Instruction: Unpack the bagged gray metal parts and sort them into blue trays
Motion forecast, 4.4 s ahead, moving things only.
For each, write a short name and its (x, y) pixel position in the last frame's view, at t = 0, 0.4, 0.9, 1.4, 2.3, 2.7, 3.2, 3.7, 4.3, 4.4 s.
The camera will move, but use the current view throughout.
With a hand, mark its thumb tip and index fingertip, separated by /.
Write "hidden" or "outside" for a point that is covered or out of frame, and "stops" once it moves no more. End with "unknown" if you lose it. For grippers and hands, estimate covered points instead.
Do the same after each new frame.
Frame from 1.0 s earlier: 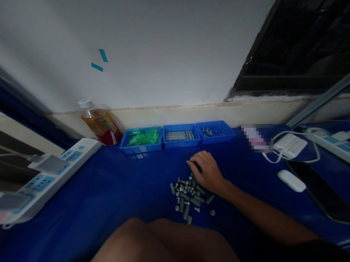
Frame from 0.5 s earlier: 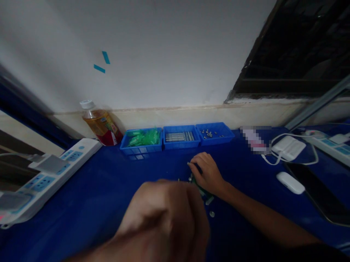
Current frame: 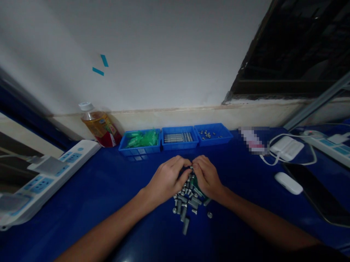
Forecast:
small silver screw: (191, 166) (187, 163) (201, 132) hidden hidden hidden hidden hidden hidden hidden
small silver screw: hidden hidden (179, 183) (176, 161) (178, 169) (178, 167) (205, 132) hidden hidden hidden
small silver screw: hidden hidden hidden hidden hidden hidden hidden (179, 176) (178, 171) (176, 163)
left hand: (189, 172)/(191, 169) (187, 164)/(186, 168) (175, 182)/(183, 183) (176, 163)/(175, 166) (179, 172)/(178, 171) (178, 169)/(177, 173) (185, 195)/(186, 182) (174, 175)/(181, 176) (176, 171)/(177, 172) (176, 166)/(175, 168)
right hand: (195, 165)/(193, 172) (190, 167)/(188, 165) (202, 133)/(203, 135) (186, 160)/(185, 155) (181, 171)/(182, 172) (181, 172)/(178, 167) (206, 135)/(208, 137) (211, 131)/(211, 132) (187, 151)/(185, 150) (180, 162)/(177, 158)

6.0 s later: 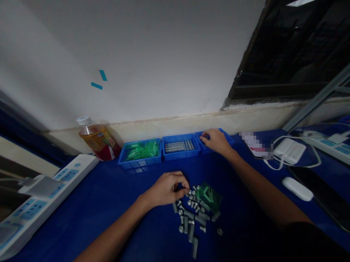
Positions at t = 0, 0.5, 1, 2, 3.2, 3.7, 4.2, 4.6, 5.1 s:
small silver screw: (189, 191) (187, 184) (186, 185) (190, 178) hidden hidden hidden hidden hidden
left hand: (187, 192)/(190, 191) (189, 187)/(186, 188) (188, 190)/(185, 181) (189, 186)/(186, 190) (182, 185)/(181, 184) (184, 185)/(180, 183) (190, 188)/(185, 185) (191, 191)/(190, 187) (189, 187)/(188, 186)
right hand: (202, 139)/(202, 140) (192, 187)/(188, 184) (189, 191)/(187, 190) (195, 177)/(192, 177) (202, 180)/(200, 179) (194, 191)/(192, 186) (192, 191)/(190, 188) (194, 188)/(195, 192) (194, 188)/(193, 186)

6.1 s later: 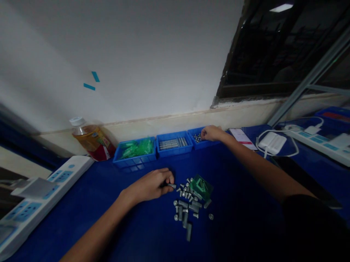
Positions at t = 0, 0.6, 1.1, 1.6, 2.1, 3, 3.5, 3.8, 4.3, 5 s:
gray metal cylindrical spacer: (172, 186) (181, 181) (182, 181) (183, 180) (183, 181) (178, 140) hidden hidden hidden hidden
small silver screw: hidden hidden hidden hidden hidden hidden hidden (183, 184) (175, 174) (183, 184)
left hand: (170, 188)/(172, 187) (182, 178)/(176, 178) (182, 183)/(180, 182) (182, 183)/(180, 181) (182, 182)/(180, 180) (186, 190)/(189, 183) (181, 189)/(186, 186) (180, 185)/(185, 186) (176, 172)/(173, 175) (183, 187)/(183, 178)
right hand: (203, 138)/(202, 138) (184, 185)/(184, 183) (184, 184)/(185, 182) (185, 183)/(185, 184) (185, 183)/(184, 183) (181, 142)/(180, 143) (166, 150)/(165, 149) (164, 150)/(165, 147) (185, 183)/(183, 177) (181, 190)/(179, 185)

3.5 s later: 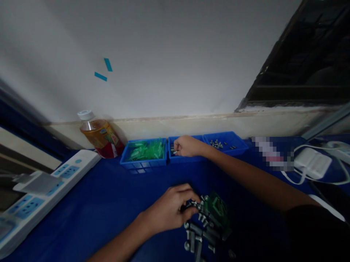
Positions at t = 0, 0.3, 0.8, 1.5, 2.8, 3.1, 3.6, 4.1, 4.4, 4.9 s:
small silver screw: hidden (198, 204) (190, 190) (200, 205) (215, 165) (220, 157) hidden hidden hidden hidden
small silver screw: hidden hidden hidden hidden hidden (195, 200) (195, 194) (197, 195) (197, 193) (219, 151)
left hand: (195, 210)/(201, 206) (194, 205)/(200, 206) (192, 189)/(187, 190) (201, 212)/(199, 197) (195, 201)/(198, 190) (195, 201)/(195, 197) (197, 195)/(191, 192) (197, 198)/(196, 188) (196, 199)/(198, 192) (197, 201)/(199, 189)
right hand: (178, 155)/(177, 154) (176, 155)/(177, 152) (201, 204)/(198, 195) (196, 211)/(193, 205) (218, 167)/(217, 166) (223, 159)/(225, 152) (197, 201)/(197, 196) (202, 199)/(200, 204) (201, 199)/(198, 200) (221, 156)/(220, 154)

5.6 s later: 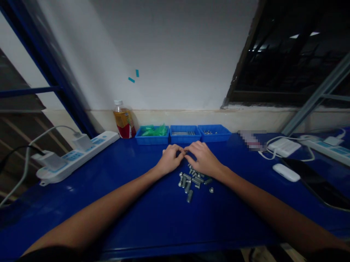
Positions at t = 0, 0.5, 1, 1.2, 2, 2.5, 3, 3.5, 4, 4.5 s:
green plastic bag: (205, 169) (205, 169) (205, 169) (205, 169) (205, 169) (205, 169) (205, 169) (205, 169) (204, 166) (208, 154)
small silver screw: (184, 153) (188, 152) (188, 148) (187, 148) (205, 129) hidden hidden hidden hidden hidden
small silver screw: hidden hidden hidden hidden (190, 163) (189, 154) (201, 140) (212, 128) hidden hidden
left hand: (185, 153)/(185, 154) (185, 148)/(185, 151) (186, 151)/(186, 151) (186, 150)/(186, 153) (190, 163)/(188, 160) (189, 153)/(187, 158) (194, 161)/(197, 156) (193, 164)/(196, 160) (189, 157)/(190, 159) (187, 152)/(188, 157)
right hand: (187, 155)/(185, 151) (189, 153)/(188, 152) (189, 149)/(188, 148) (190, 151)/(186, 150) (205, 131)/(206, 131) (191, 157)/(190, 156) (202, 141)/(203, 144) (212, 128)/(213, 129) (203, 166)/(200, 153) (208, 147)/(212, 151)

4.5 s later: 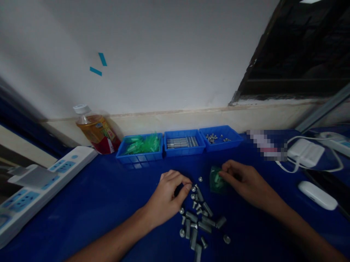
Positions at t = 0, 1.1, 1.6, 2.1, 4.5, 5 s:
green plastic bag: (218, 180) (217, 201) (213, 201) hidden hidden hidden
right hand: (219, 174)/(224, 179) (213, 189)/(207, 187) (215, 197)/(206, 188) (222, 206)/(222, 191) (214, 187)/(208, 188) (211, 182)/(206, 179)

